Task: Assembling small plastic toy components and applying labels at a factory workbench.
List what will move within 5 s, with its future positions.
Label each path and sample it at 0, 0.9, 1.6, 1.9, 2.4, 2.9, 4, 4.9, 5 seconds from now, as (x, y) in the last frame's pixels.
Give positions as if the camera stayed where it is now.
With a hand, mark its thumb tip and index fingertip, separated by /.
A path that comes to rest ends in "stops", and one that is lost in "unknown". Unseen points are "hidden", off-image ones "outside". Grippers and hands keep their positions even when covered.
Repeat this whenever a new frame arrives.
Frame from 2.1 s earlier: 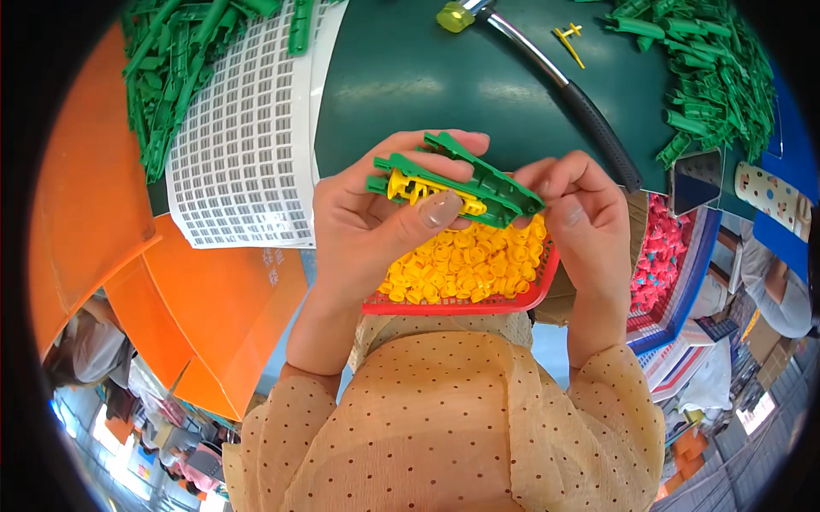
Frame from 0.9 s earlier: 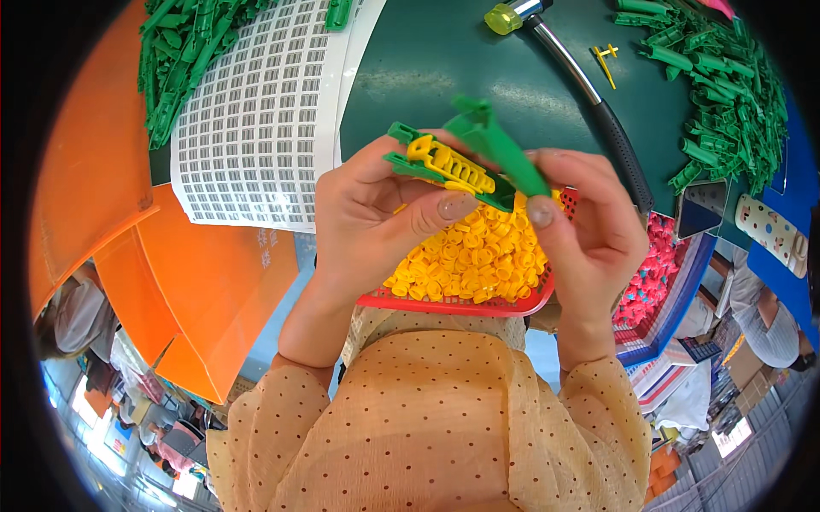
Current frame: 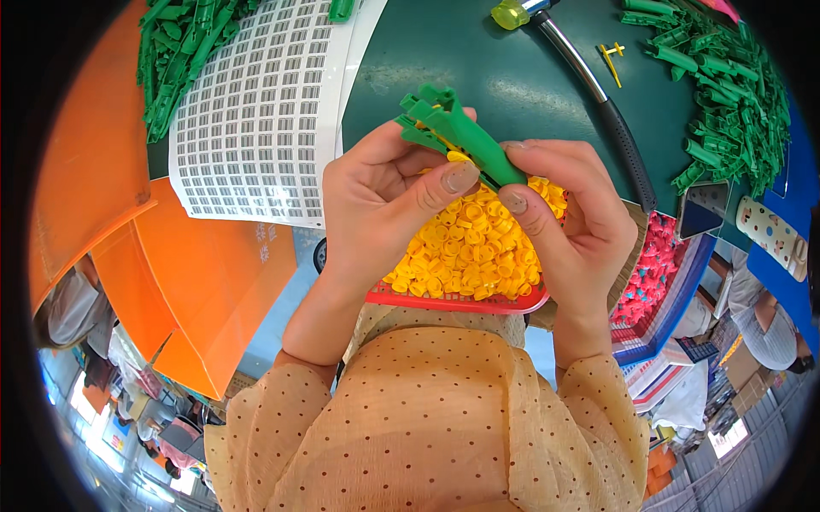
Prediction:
green shell half with yellow insert: (448, 148) (448, 148) (457, 145) (461, 191) (496, 221) (519, 219) (415, 130) (495, 146) (495, 147)
green plastic shell half: (471, 137) (471, 143) (478, 138) (487, 178) (523, 212) (534, 211) (417, 122) (501, 140) (500, 141)
left hand: (467, 173)/(455, 111) (466, 173)/(459, 116) (482, 173)/(468, 110) (488, 208)/(489, 146) (483, 231)/(495, 183) (487, 225)/(511, 190) (441, 155)/(433, 110) (490, 163)/(510, 123) (489, 163)/(513, 125)
right hand: (501, 194)/(516, 155) (499, 197)/(510, 162) (496, 189)/(509, 159) (504, 209)/(519, 159) (511, 246)/(508, 193) (516, 240)/(535, 199) (511, 210)/(508, 190) (501, 194)/(535, 140) (501, 180)/(522, 125)

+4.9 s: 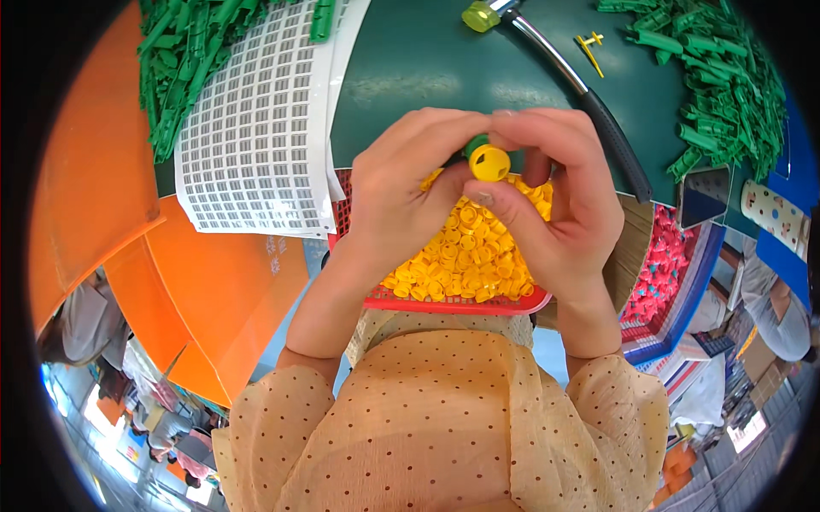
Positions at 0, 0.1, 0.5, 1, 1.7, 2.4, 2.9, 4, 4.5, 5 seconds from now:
green shell half with yellow insert: (475, 147) (476, 148) (484, 152) (487, 156) (485, 149) (493, 146) (480, 137) hidden hidden hidden
round yellow cap: (489, 163) (492, 153) (497, 150) (500, 155) (503, 151) (513, 147) (499, 137) hidden hidden hidden
mallet with black handle: (574, 83) (574, 83) (574, 83) (574, 83) (574, 83) (733, 278) (585, 78) (531, 73) stops
green plastic shell half: hidden hidden hidden hidden hidden hidden hidden (533, 182) (462, 111) (462, 111)
left hand: (473, 164)/(487, 123) (473, 164)/(490, 124) (479, 160)/(494, 128) (474, 155)/(494, 133) (490, 159)/(505, 130) (492, 157)/(513, 127) (493, 163)/(506, 126) (471, 161)/(486, 128) (406, 114)/(407, 98) (393, 99)/(399, 83)
right hand: (479, 192)/(504, 136) (481, 179)/(493, 123) (488, 181)/(483, 129) (491, 181)/(481, 131) (562, 130)/(580, 61) (680, 261)/(680, 188) (593, 115)/(601, 82) (543, 186)/(552, 175) (535, 99)/(529, 71) unknown

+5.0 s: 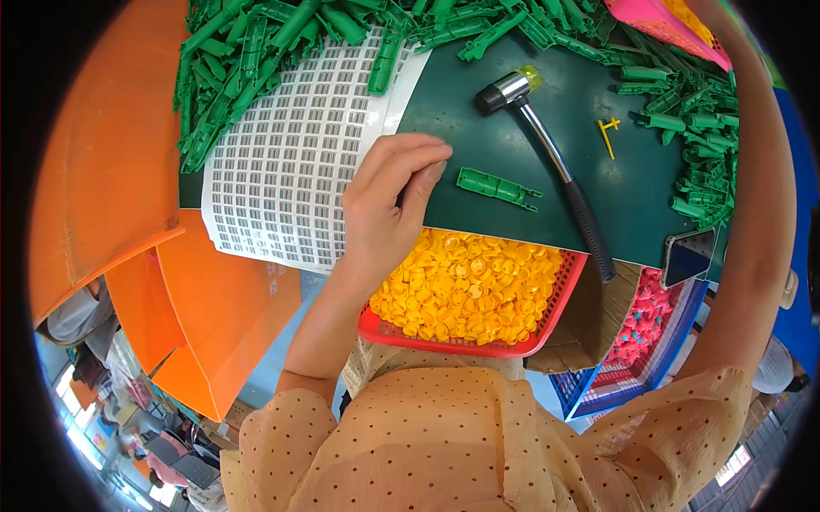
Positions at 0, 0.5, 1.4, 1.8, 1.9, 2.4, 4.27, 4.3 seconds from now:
bunch of yellow plastic inserts: hidden hidden outside hidden (693, 75) (606, 108) (601, 115) (601, 115)
left hand: (435, 164)/(444, 151) (435, 177)/(447, 163) (440, 181)/(452, 167) (439, 176)/(450, 164) (437, 176)/(446, 164) (438, 173)/(448, 161) (439, 180)/(442, 157) (435, 178)/(439, 156)

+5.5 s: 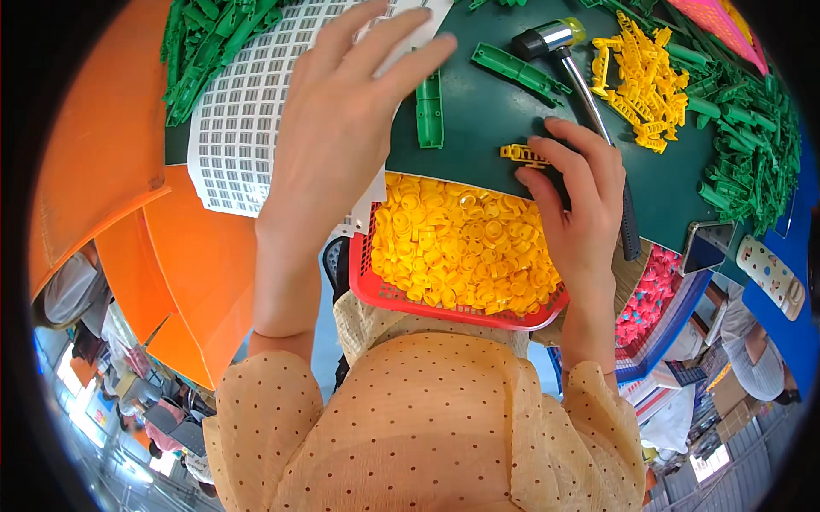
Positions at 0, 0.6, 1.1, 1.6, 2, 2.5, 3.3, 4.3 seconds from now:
green plastic shell half: (429, 109) (508, 150) (494, 139) (494, 139) (464, 145) (465, 147) (479, 150) (484, 147)
yellow ladder-shaped insert: (525, 155) (581, 173) (547, 170) (537, 142) (491, 150) (483, 148) (497, 148) (493, 154)
left hand: (394, 78)/(435, 49) (477, 161)/(491, 117) (498, 195)/(500, 179) (448, 152)/(459, 109) (463, 159)/(477, 125) (461, 158)/(471, 132) (460, 154)/(466, 128) (449, 158)/(468, 144)
right hand: (539, 167)/(543, 145) (562, 181)/(576, 140) (539, 208)/(565, 145) (540, 168)/(551, 138) (514, 170)/(504, 142) (511, 171)/(498, 142) (514, 164)/(509, 139) (511, 165)/(506, 144)

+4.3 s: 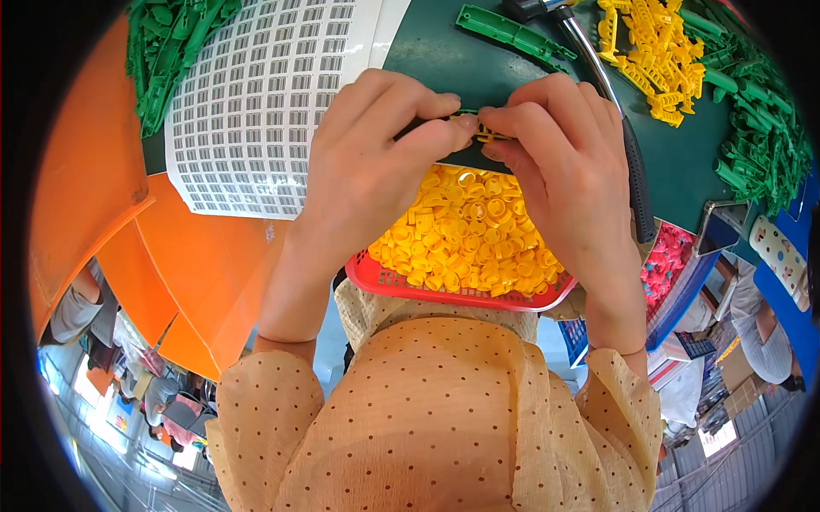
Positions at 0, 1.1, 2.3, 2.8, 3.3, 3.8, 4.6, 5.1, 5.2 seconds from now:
green plastic shell half: (515, 37) (513, 34) (582, 170) (504, 197) (503, 181) (498, 153) (499, 149) (483, 152) (487, 154)
green plastic shell half: (475, 124) (460, 150) (503, 237) (446, 200) (448, 174) (459, 146) (455, 144) stops
yellow ladder-shaped insert: (488, 131) (449, 146) (495, 218) (456, 183) (458, 164) (469, 138) (473, 154) (488, 181) (490, 183)
left hand: (439, 137)/(457, 121) (437, 162)/(437, 119) (469, 233)/(493, 171) (469, 219)/(460, 150) (469, 205)/(461, 141) (478, 174)/(468, 119) (483, 176)/(470, 116) (471, 173)/(459, 119) (469, 174)/(459, 120)
right hand: (509, 142)/(502, 119) (555, 84)/(562, 63) (575, 199)/(558, 131) (518, 229)/(530, 175) (525, 219)/(541, 167) (511, 212)/(523, 158) (522, 200)/(540, 151) (509, 201)/(522, 155) (511, 205)/(521, 159)

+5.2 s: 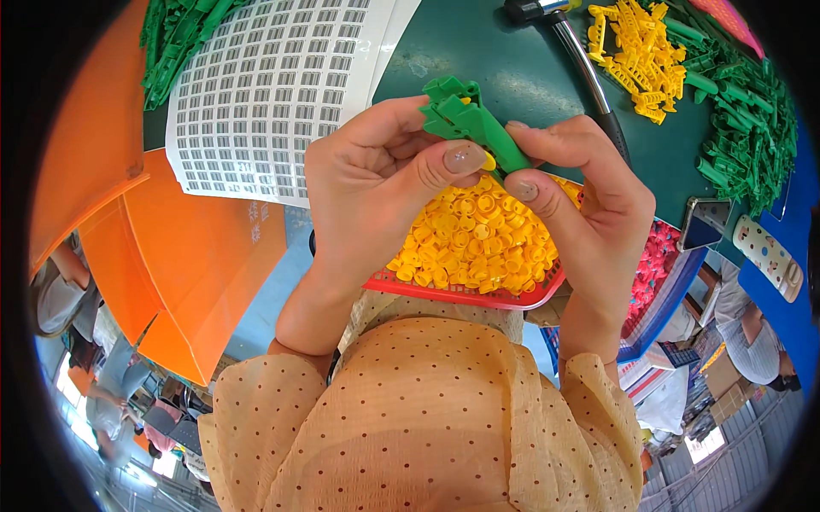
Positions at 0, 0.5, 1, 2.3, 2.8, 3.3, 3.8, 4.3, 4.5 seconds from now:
green plastic shell half: (487, 129) (483, 130) (485, 144) (509, 192) (486, 203) (502, 162) (547, 145) (535, 140) (545, 151)
green plastic shell half: (452, 119) (448, 119) (450, 156) (504, 173) (469, 195) (491, 161) (542, 136) (531, 130) (540, 143)
yellow ladder-shaped insert: (488, 160) (479, 156) (466, 150) (514, 182) (507, 195) hidden hidden hidden hidden
round yellow cap: hidden hidden hidden hidden hidden hidden hidden (542, 211) (580, 162)
left hand: (470, 146)/(461, 101) (461, 151)/(450, 100) (478, 172)/(477, 107) (500, 217)/(497, 167) (502, 244)/(489, 176) (507, 181)/(517, 121) (516, 154)/(543, 117) (516, 153)/(534, 115) (531, 160)/(554, 119)
right hand: (506, 184)/(516, 139) (493, 182)/(506, 142) (495, 195)/(517, 153) (543, 215)/(569, 170) (496, 219)/(498, 181) (465, 218)/(464, 200) (461, 204)/(465, 186) (528, 209)/(527, 186) (597, 176)/(612, 142)

